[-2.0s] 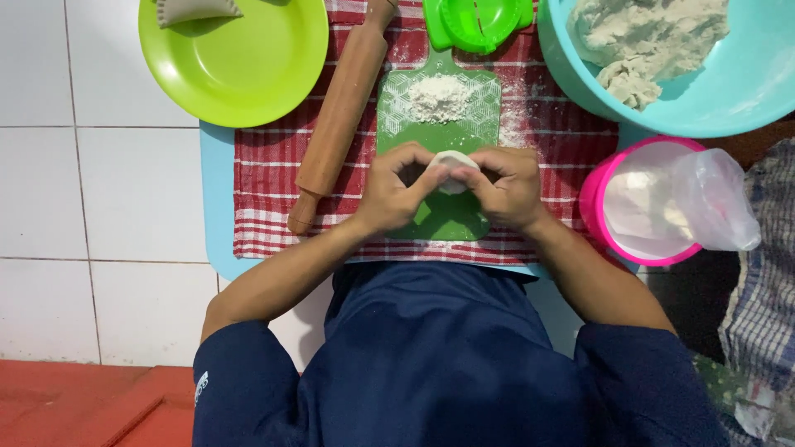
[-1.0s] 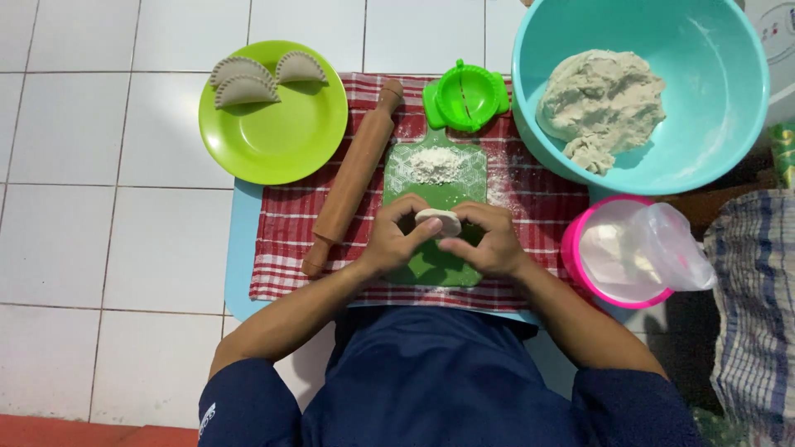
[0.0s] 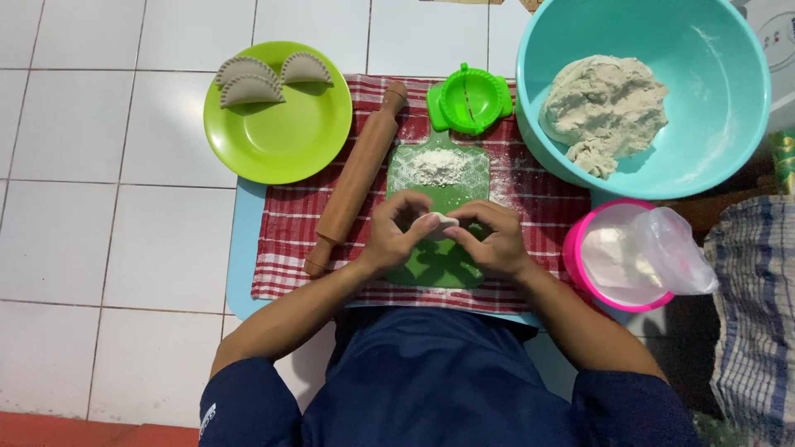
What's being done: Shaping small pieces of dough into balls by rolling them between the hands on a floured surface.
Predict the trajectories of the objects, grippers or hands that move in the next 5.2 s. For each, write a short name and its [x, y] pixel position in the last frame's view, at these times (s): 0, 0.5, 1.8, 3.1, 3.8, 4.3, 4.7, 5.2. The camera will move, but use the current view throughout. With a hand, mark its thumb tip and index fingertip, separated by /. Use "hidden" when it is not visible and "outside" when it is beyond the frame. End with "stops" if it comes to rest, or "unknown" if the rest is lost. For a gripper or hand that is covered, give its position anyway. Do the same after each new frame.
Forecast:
small piece of white dough: [441, 223] [441, 228] [448, 230] [451, 227] [447, 227] [447, 235] [446, 259] [447, 248]
left hand: [437, 216]/[431, 203] [443, 226]/[440, 214] [446, 233]/[440, 232] [446, 228]/[442, 222] [442, 220]/[435, 230] [450, 243]/[435, 245] [450, 254]/[431, 266] [442, 229]/[421, 253]
right hand: [445, 228]/[446, 217] [447, 229]/[448, 231] [455, 225]/[458, 235] [452, 231]/[454, 232] [454, 231]/[454, 228] [450, 242]/[450, 235] [451, 239]/[464, 264] [450, 240]/[468, 258]

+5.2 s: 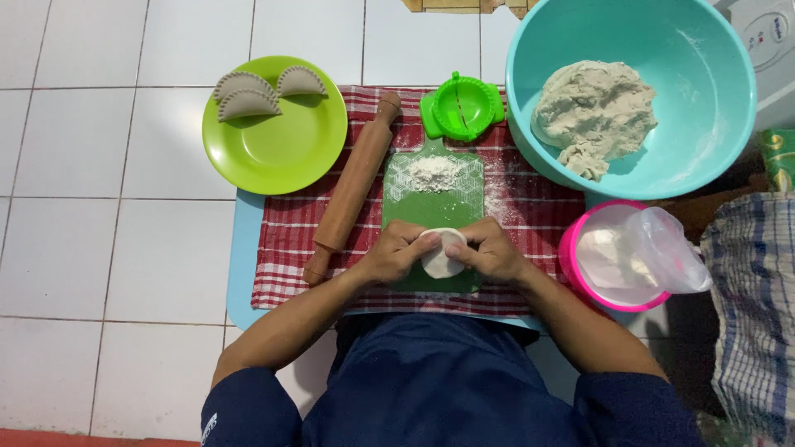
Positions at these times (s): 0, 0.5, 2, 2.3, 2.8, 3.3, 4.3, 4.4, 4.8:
small piece of white dough: [442, 252] [450, 258] [435, 236] [432, 246] [442, 246] [449, 232] stops
left hand: [437, 233]/[417, 258] [447, 243]/[443, 251] [431, 232]/[420, 238] [434, 229]/[422, 255] [432, 231]/[420, 257] [441, 234]/[443, 227] [439, 241]/[436, 223] [437, 235]/[433, 234] [442, 234]/[442, 223]
right hand: [446, 244]/[464, 262] [445, 244]/[472, 266] [448, 235]/[447, 235] [437, 230]/[441, 237] [449, 225]/[462, 251] [449, 231]/[453, 235] stops

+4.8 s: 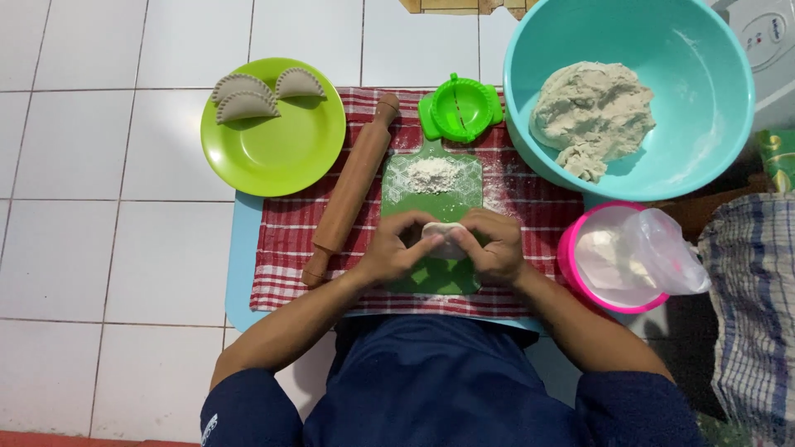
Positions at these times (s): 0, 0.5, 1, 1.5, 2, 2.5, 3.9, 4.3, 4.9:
small piece of white dough: [445, 238] [437, 236] [435, 236] [442, 254] [443, 246] [442, 249] [447, 237] [451, 240] [445, 238]
left hand: [441, 236]/[441, 225] [443, 239]/[435, 237] [440, 236]/[430, 243] [442, 244]/[431, 275] [430, 233]/[412, 266] [428, 229]/[426, 250] [435, 233]/[432, 232] [450, 241]/[442, 236] [452, 225]/[434, 230]
right hand: [452, 229]/[452, 240] [441, 238]/[443, 237] [446, 239]/[450, 242] [444, 244]/[455, 272] [449, 236]/[460, 263] [443, 239]/[460, 262] [440, 239]/[441, 240] [444, 242]/[447, 248] [454, 231]/[455, 235]

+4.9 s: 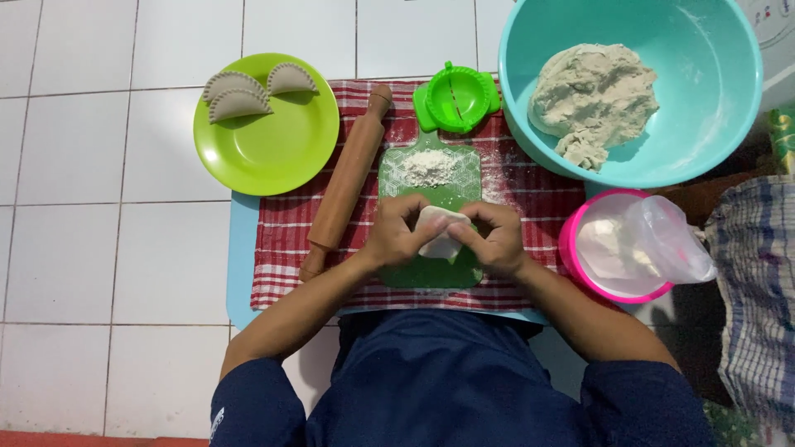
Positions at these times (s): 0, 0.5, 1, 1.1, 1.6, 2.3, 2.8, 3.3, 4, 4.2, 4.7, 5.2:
small piece of white dough: [442, 231] [443, 236] [443, 249] [444, 249] [446, 240] [451, 236] [444, 221] [447, 225] [448, 232] [446, 235] [444, 220] [447, 237]
left hand: [449, 218]/[431, 223] [446, 225]/[439, 231] [445, 237]/[432, 256] [442, 236]/[433, 260] [438, 216]/[428, 254] [443, 220]/[442, 231] [431, 208]/[427, 217] [443, 222]/[435, 236] [441, 215]/[430, 257] [431, 212]/[420, 248] [429, 203]/[432, 209] [433, 217]/[423, 247]
right hand: [452, 224]/[453, 227] [453, 220]/[452, 224] [447, 232]/[457, 259] [447, 233]/[459, 259] [448, 220]/[460, 246] [452, 220]/[460, 240] [453, 214]/[451, 222] [450, 226]/[455, 238] [464, 213]/[463, 245] [458, 216]/[460, 247] [437, 227]/[446, 225] [446, 227]/[453, 249]

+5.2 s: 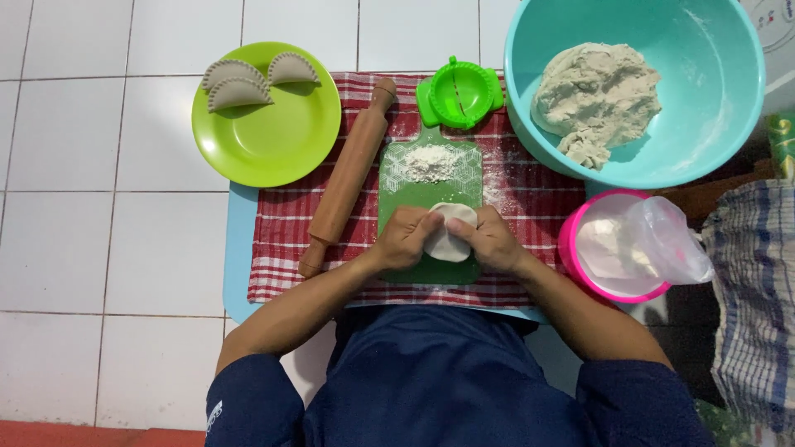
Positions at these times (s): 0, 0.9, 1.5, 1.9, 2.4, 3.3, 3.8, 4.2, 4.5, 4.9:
small piece of white dough: [450, 232] [445, 209] [444, 205] [449, 204] [446, 200] [446, 202] [452, 205] [441, 192] [449, 203] [449, 213]
left hand: [437, 211]/[425, 242] [437, 195]/[433, 216] [444, 202]/[442, 176] [443, 202]/[439, 180] [445, 207]/[443, 178] [442, 198]/[437, 178] [435, 194]/[438, 184] [445, 199]/[449, 186] [448, 206]/[452, 192] [450, 211]/[454, 201]
right hand: [449, 222]/[455, 245] [455, 206]/[460, 211] [466, 211]/[452, 204] [456, 205]/[470, 179] [466, 195]/[464, 178] [465, 191]/[463, 184] [459, 201]/[459, 190] [426, 232]/[444, 202] [450, 203]/[454, 176] [449, 203]/[454, 203]

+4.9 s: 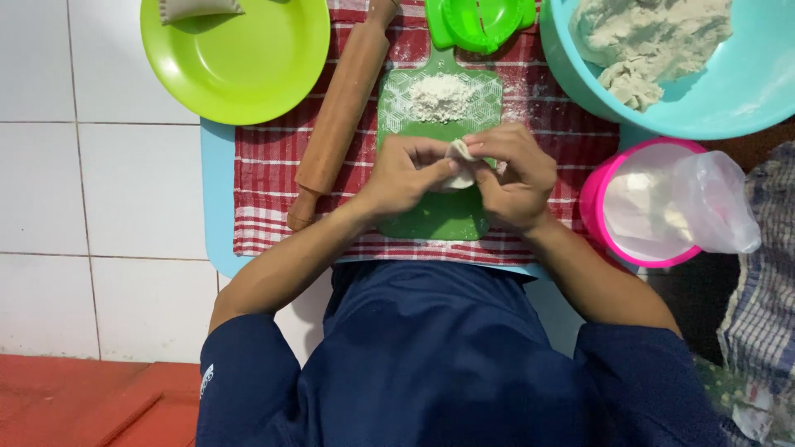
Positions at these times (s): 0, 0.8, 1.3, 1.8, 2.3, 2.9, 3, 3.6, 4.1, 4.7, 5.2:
small piece of white dough: [460, 164] [463, 150] [460, 179] [448, 194] [436, 187] [439, 187] [447, 183] [463, 195] [462, 203] [461, 185] [465, 184]
left hand: [460, 161]/[465, 147] [462, 162]/[455, 124] [460, 183]/[463, 144] [467, 239]/[478, 189] [468, 214]/[469, 189] [462, 230]/[482, 151] [466, 210]/[487, 148] [475, 204]/[488, 176] [473, 241]/[487, 186] [468, 196]/[468, 165] [472, 195]/[480, 126]
right hand: [461, 152]/[467, 152] [474, 145]/[471, 129] [450, 178]/[457, 144] [439, 218]/[442, 168] [439, 186]/[432, 180] [437, 213]/[439, 175] [443, 200]/[449, 168] [440, 192]/[446, 174] [434, 192]/[445, 180] [443, 188]/[454, 165] [445, 182]/[455, 155]

